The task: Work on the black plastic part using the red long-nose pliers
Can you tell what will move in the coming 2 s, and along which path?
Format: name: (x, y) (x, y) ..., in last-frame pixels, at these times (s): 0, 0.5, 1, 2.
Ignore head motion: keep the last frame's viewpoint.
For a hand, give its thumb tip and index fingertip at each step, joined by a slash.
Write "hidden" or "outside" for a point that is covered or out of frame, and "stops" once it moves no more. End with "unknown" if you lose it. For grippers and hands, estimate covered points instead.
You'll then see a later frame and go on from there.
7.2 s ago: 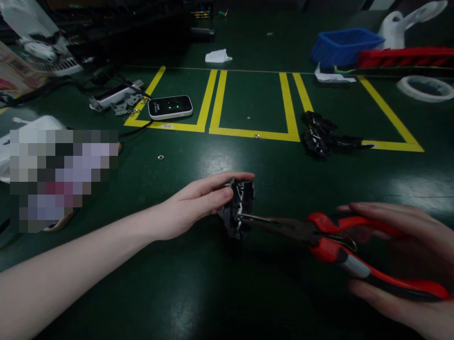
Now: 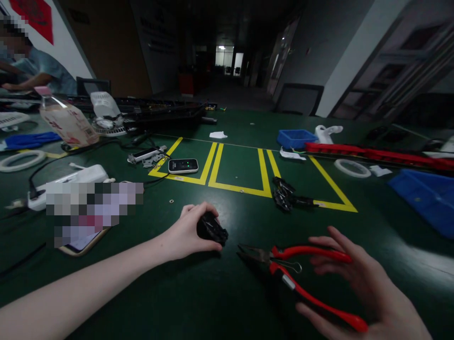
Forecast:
black plastic part: (212, 229) (216, 239) (217, 249) (217, 249)
red long-nose pliers: (278, 261) (310, 280) (309, 301) outside
left hand: (220, 247)/(217, 218) (224, 254)/(219, 230) (279, 327)/(297, 277) outside
right hand: (301, 300)/(325, 229) (326, 306)/(373, 235) (343, 339)/(360, 290) unknown

